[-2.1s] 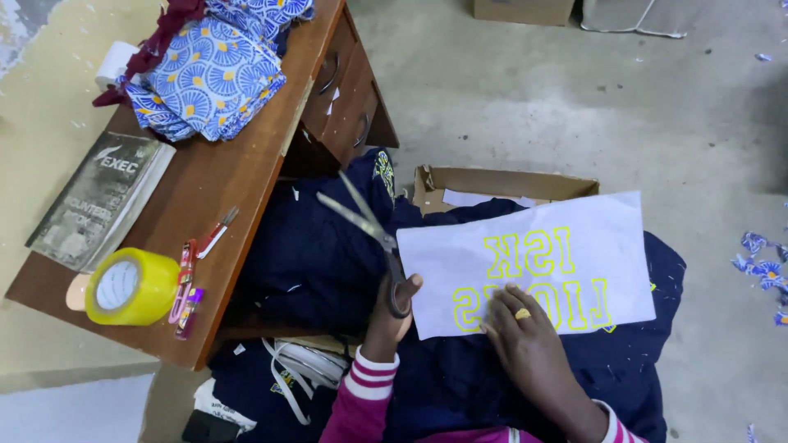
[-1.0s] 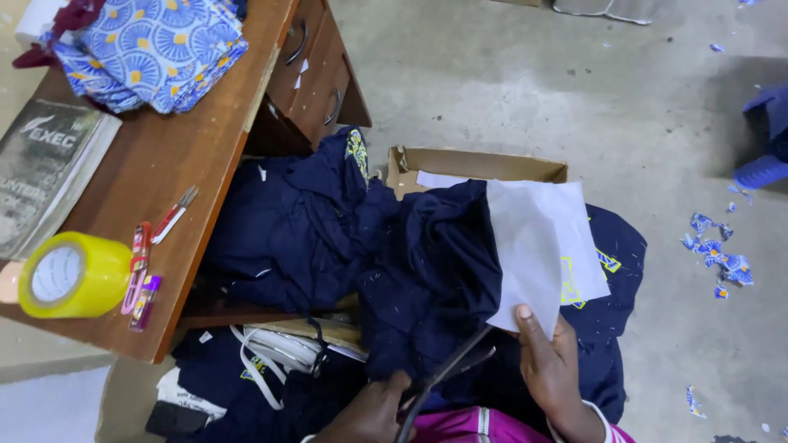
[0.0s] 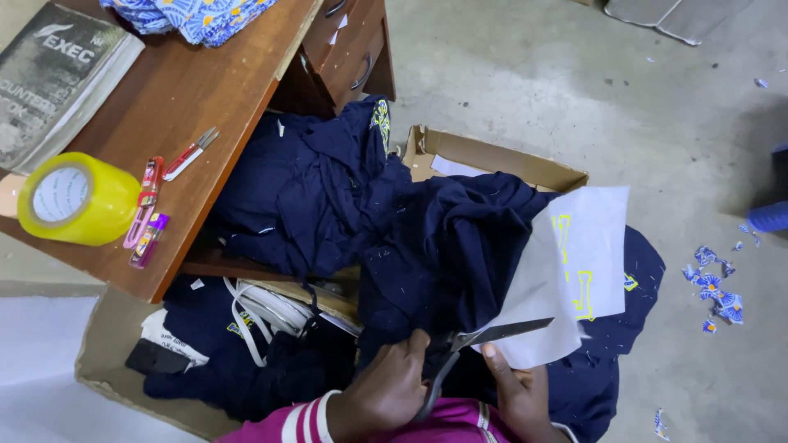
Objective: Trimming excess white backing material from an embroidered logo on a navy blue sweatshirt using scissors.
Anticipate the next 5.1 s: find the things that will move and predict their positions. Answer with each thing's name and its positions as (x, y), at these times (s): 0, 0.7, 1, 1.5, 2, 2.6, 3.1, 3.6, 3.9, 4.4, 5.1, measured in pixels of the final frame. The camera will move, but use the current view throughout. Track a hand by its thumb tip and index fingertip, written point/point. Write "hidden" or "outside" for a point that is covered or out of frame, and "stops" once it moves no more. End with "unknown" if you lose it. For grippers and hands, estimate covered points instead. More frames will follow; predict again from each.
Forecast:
black-handled scissors: (459, 342) (456, 344) (460, 352) (478, 336) (480, 335) (428, 334) (443, 364) (459, 366) (474, 370) (481, 369) (473, 359)
navy sweatshirt with embroidered logo: (458, 256) (461, 255) (464, 257) (472, 254) (474, 258) (486, 264) (479, 276) (483, 280) (487, 280) (488, 283) (500, 283)
white backing piece: (564, 271) (568, 276) (567, 282) (572, 295) (581, 295) (595, 302) (606, 320) (625, 339) (632, 348) (620, 362) (615, 400)
left hand: (429, 381)/(424, 356) (419, 379)/(419, 361) (435, 391)/(425, 376) (460, 379)/(443, 362) (456, 376)/(446, 355) (368, 332)/(373, 324) (410, 399)/(397, 384) (422, 397)/(420, 373) (445, 403)/(435, 382) (440, 396)/(432, 376) (414, 356)/(421, 351)
right hand: (489, 346)/(487, 334) (517, 343)/(520, 355) (514, 354)/(538, 378) (511, 376)/(538, 351) (520, 361)/(540, 347) (541, 321)/(544, 319) (553, 340)/(559, 351) (548, 362)/(542, 354) (539, 377)/(535, 361) (524, 382)/(527, 378) (566, 256)/(528, 250)

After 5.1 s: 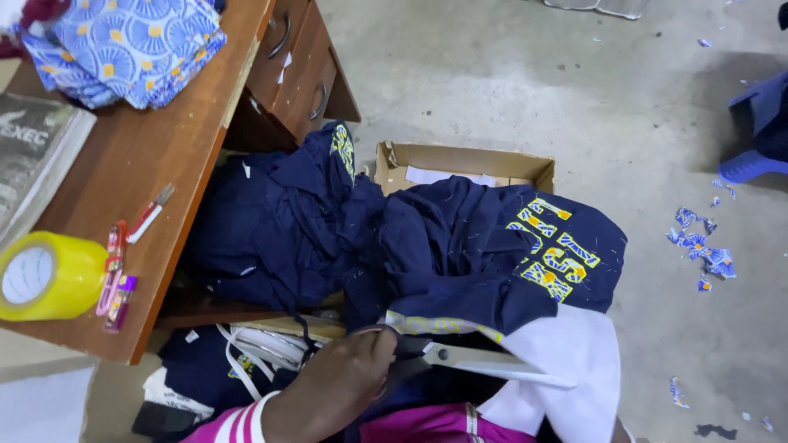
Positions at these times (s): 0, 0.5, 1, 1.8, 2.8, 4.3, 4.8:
black-handled scissors: (436, 354) (408, 318) (377, 285) (464, 331) (456, 343) (449, 327) (430, 264)
navy sweatshirt with embroidered logo: (449, 277) (443, 258) (464, 204) (488, 243) (485, 248) (462, 244) (449, 229)
white backing piece: (569, 369) (568, 277) (515, 233) (577, 290) (549, 304) (491, 324) (472, 331)
left hand: (379, 362)/(384, 356) (369, 346)/(368, 330) (388, 329)/(373, 318) (435, 369)/(436, 346) (429, 381)/(421, 364) (433, 372)/(419, 357) (422, 291)/(398, 273)
right hand: (501, 240)/(472, 240) (574, 250)/(563, 279) (489, 273)/(496, 276) (544, 291)/(531, 286) (511, 322)/(516, 306) (462, 345)/(457, 331) (460, 336)/(475, 306)

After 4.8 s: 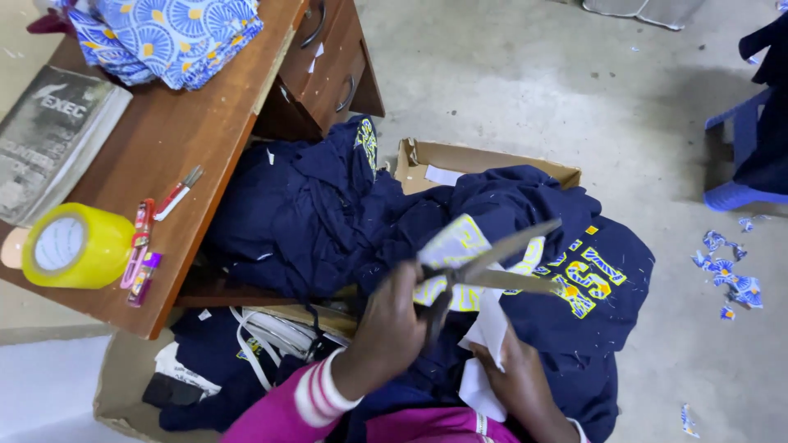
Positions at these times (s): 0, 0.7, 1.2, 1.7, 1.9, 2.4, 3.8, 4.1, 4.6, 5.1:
black-handled scissors: (456, 274) (190, 356) (311, 267) (376, 231) (385, 230) (477, 259) (442, 263) (507, 289) (495, 278) (385, 232)
navy sweatshirt with embroidered logo: (474, 240) (346, 290) (343, 366) stops
white backing piece: (488, 345) (632, 320) (571, 186) (513, 180) (520, 188) stops
navy sweatshirt with embroidered logo: (585, 281) (585, 281) (585, 281) (585, 281) (585, 281) (610, 248) (549, 259) (554, 283) (548, 258) (518, 265)
white backing sheet with yellow stitching: hidden hidden hidden hidden hidden hidden (517, 303) (502, 298) (480, 291) (459, 285)
left hand: (445, 302)/(422, 281) (225, 350)/(213, 314) (320, 313)/(317, 297) (388, 272)/(382, 264) (397, 269)/(392, 263) (491, 308)/(475, 280) (497, 311)/(489, 283) (515, 362)/(512, 339) (498, 342)/(492, 319) (419, 253)/(404, 240)
right hand: (475, 349)/(491, 320) (587, 318)/(590, 307) (564, 182)/(552, 183) (538, 169)/(539, 183) (568, 174)/(561, 185) (638, 264)/(628, 268) (543, 317)/(531, 335) (500, 258)/(504, 280) (496, 247)/(510, 265) (498, 314)/(529, 328)

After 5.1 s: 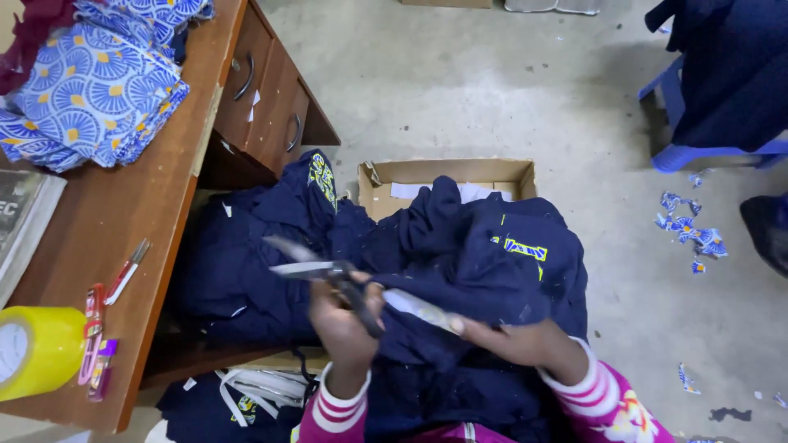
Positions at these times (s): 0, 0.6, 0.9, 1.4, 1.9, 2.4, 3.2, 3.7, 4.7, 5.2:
black-handled scissors: (339, 271) (343, 259) (340, 280) (376, 253) (316, 213) (373, 237) (308, 215) (288, 243) (324, 203) (344, 209)
navy sweatshirt with embroidered logo: (449, 289) (449, 297) (444, 314) (418, 298) (432, 333) (456, 325) (456, 330) (459, 314) (463, 310) (461, 307)
white backing sheet with yellow stitching: (419, 309) (417, 312) (437, 288) (508, 288) (482, 271) (484, 253) (432, 254) (452, 234) (462, 243) (488, 243)
left hand: (376, 284)/(358, 275) (363, 274)/(344, 272) (411, 320)/(388, 292) (374, 257)/(357, 243) (357, 248)/(351, 232) (400, 264)/(383, 249) (356, 252)/(352, 213) (357, 255)/(336, 238) (368, 213)/(347, 211) (381, 246)/(376, 252)
right hand: (460, 331)/(493, 338) (418, 353)/(441, 334) (448, 316)/(450, 289) (561, 282)/(537, 256) (541, 305)/(544, 256) (556, 269)/(551, 267) (492, 344)/(511, 285) (521, 260)/(526, 274) (524, 310)/(519, 311) (512, 299)/(501, 293)

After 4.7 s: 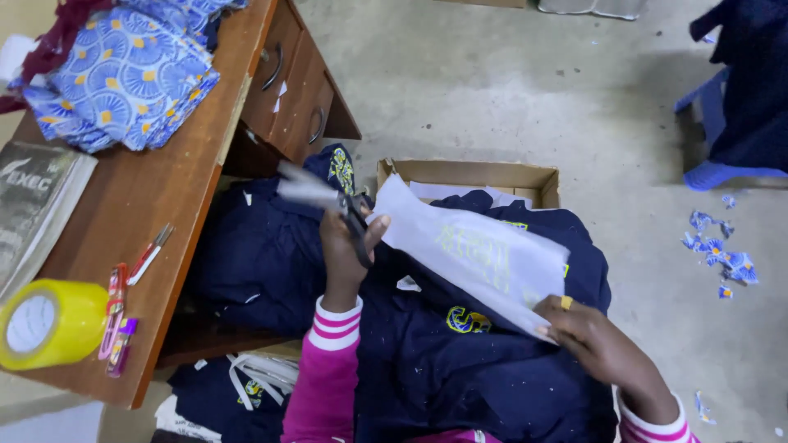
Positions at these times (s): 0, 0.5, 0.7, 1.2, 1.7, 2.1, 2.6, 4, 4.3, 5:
black-handled scissors: (343, 203) (363, 212) (414, 318) (347, 268) (340, 239) (367, 236) (362, 224) (560, 249) (502, 231) (438, 191)
navy sweatshirt with embroidered logo: (474, 320) (469, 318) (458, 327) (448, 351) (448, 393) (462, 403) (443, 356) (442, 253) (438, 256) (429, 217)
white backing sheet with yellow stitching: (480, 255) (506, 256) (480, 263) (439, 275) (440, 268) (456, 271) (497, 271) (521, 241) (515, 295) (514, 226)
white backing strip: hidden hidden hidden hidden hidden hidden hidden (671, 281) (565, 273) (542, 175)
left hand: (387, 216)/(365, 213) (398, 252)/(392, 257) (423, 374)/(424, 363) (387, 297)/(373, 286) (380, 269)/(364, 258) (403, 260)/(382, 256) (353, 255)/(346, 256) (527, 276)/(519, 269) (531, 257)/(504, 251) (479, 213)/(472, 218)
right hand: (540, 329)/(534, 328) (527, 315)/(515, 307) (477, 302)/(472, 308) (434, 374)/(433, 373) (460, 241)/(463, 235) (484, 245)/(490, 256) (556, 255)/(566, 275) (677, 285)/(680, 275) (574, 280)/(561, 278) (534, 187)/(539, 195)

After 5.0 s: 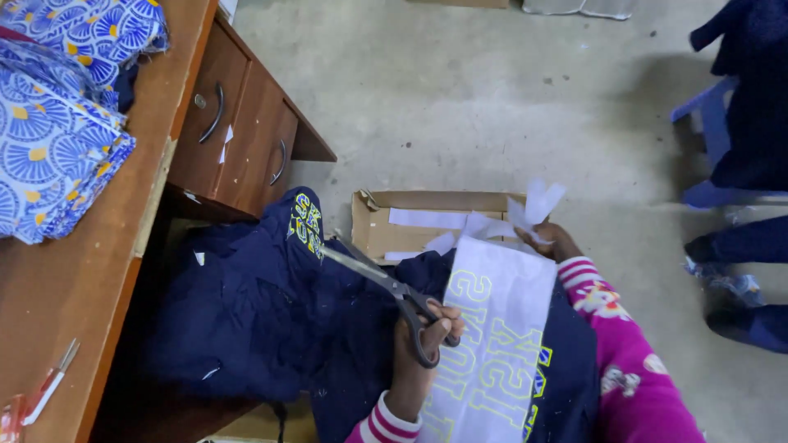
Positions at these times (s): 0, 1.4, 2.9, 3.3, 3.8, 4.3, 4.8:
black-handled scissors: (399, 290) outside outside outside outside outside outside
navy sweatshirt with embroidered logo: (388, 326) outside outside outside (417, 442) outside (422, 423)
white backing sheet with yellow stitching: (492, 338) (366, 421) outside outside outside outside (540, 436)
left hand: (448, 321)/(442, 322) outside outside outside outside outside outside
right hand: (521, 230)/(527, 235) outside/(504, 407) outside outside outside outside outside

